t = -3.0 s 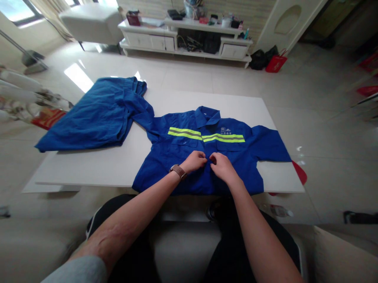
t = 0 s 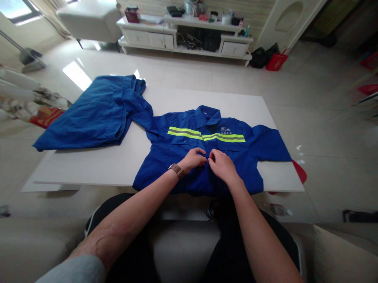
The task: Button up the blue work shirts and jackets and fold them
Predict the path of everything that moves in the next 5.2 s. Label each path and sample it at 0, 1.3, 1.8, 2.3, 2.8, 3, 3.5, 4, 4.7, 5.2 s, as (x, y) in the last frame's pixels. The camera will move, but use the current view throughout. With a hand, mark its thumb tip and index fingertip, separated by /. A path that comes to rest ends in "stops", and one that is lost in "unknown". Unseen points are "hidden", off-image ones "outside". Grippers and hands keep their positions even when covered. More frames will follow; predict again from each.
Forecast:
blue work shirt with reflective stripes: (204, 148) (205, 148) (205, 148) (206, 149) (206, 149) (206, 149) (205, 154) (205, 158) stops
left hand: (206, 161)/(206, 154) (206, 162)/(209, 155) (206, 162)/(211, 155) (207, 164)/(212, 157) (206, 163)/(212, 155) (204, 165)/(210, 155) (199, 167)/(200, 165) (204, 160)/(206, 162) (205, 160)/(208, 157) (207, 159)/(207, 157)

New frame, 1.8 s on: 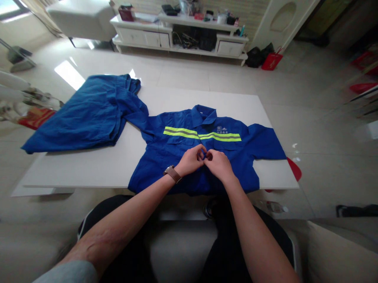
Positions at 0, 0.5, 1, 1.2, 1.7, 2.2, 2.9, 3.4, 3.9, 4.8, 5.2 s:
blue work shirt with reflective stripes: (201, 148) (202, 148) (202, 148) (202, 148) (201, 153) (201, 158) stops
left hand: (202, 162)/(207, 155) (203, 163)/(208, 156) (202, 162)/(207, 154) (200, 165)/(206, 155) (195, 167)/(197, 165) (201, 160)/(202, 162) (201, 159)/(205, 156) (203, 158)/(203, 157) (204, 153)/(206, 153) (203, 153)/(201, 151) (205, 152)/(200, 147)
right hand: (206, 159)/(206, 159) (205, 160)/(206, 159) (205, 157)/(205, 156) (204, 161)/(204, 160) (203, 163)/(204, 162) (204, 164)/(203, 161) (206, 157)/(205, 155) (214, 156)/(208, 154) (212, 156)/(205, 152) stops

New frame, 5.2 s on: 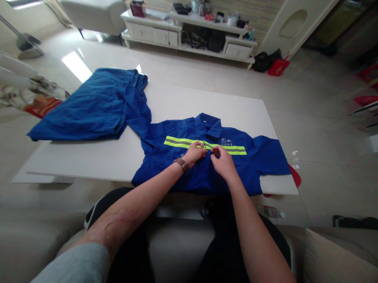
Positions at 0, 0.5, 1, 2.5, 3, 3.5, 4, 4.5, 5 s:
blue work shirt with reflective stripes: (205, 159) (204, 159) (203, 158) (192, 147) (196, 147) (197, 149) (194, 149) (199, 151) (195, 149)
left hand: (208, 152)/(204, 147) (207, 152)/(204, 147) (196, 147)/(195, 147) (181, 168)/(189, 157) (186, 165)/(191, 152) (189, 164)/(191, 151) (186, 166)/(187, 154) (186, 170)/(189, 159) (188, 171)/(191, 161)
right hand: (213, 155)/(211, 152) (210, 156)/(208, 153) (207, 159)/(206, 150) (281, 139)/(285, 140) unknown

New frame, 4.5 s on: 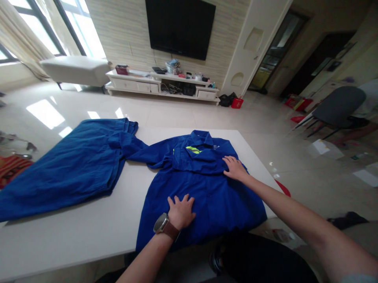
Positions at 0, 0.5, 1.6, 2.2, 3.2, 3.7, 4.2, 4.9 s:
blue work shirt with reflective stripes: (201, 187) (198, 187) (199, 185) (211, 180) (214, 182) (211, 184) stops
left hand: (195, 214)/(194, 199) (198, 215)/(196, 201) (183, 197)/(183, 193) unknown
right hand: (224, 170)/(222, 159) (184, 160)/(179, 156) (210, 183)/(206, 174) (200, 203)/(198, 205) (204, 201)/(200, 202) (205, 215)/(199, 212) (203, 216)/(199, 212) (200, 220)/(195, 214)

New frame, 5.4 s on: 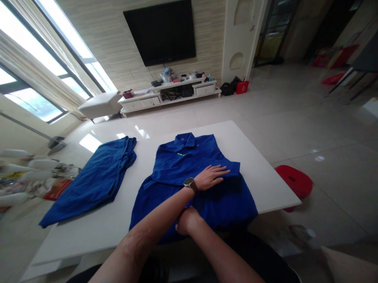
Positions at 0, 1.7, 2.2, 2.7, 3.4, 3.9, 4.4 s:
blue work shirt with reflective stripes: (191, 181) (174, 192) (173, 221) (176, 206) (204, 172) (235, 150) (240, 141)
left hand: (222, 179)/(228, 171) (120, 241)/(122, 237) outside/(57, 276) (97, 193)/(107, 184) (159, 206)/(162, 190) (156, 204)/(160, 191) (156, 207)/(162, 196)

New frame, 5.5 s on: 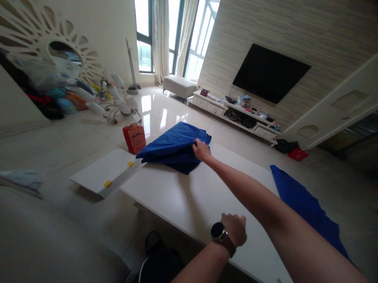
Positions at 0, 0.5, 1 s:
blue work shirt with reflective stripes: (176, 146) (229, 152) outside
left hand: (245, 232)/(245, 223) (238, 198)/(231, 174) (247, 202)/(250, 185)

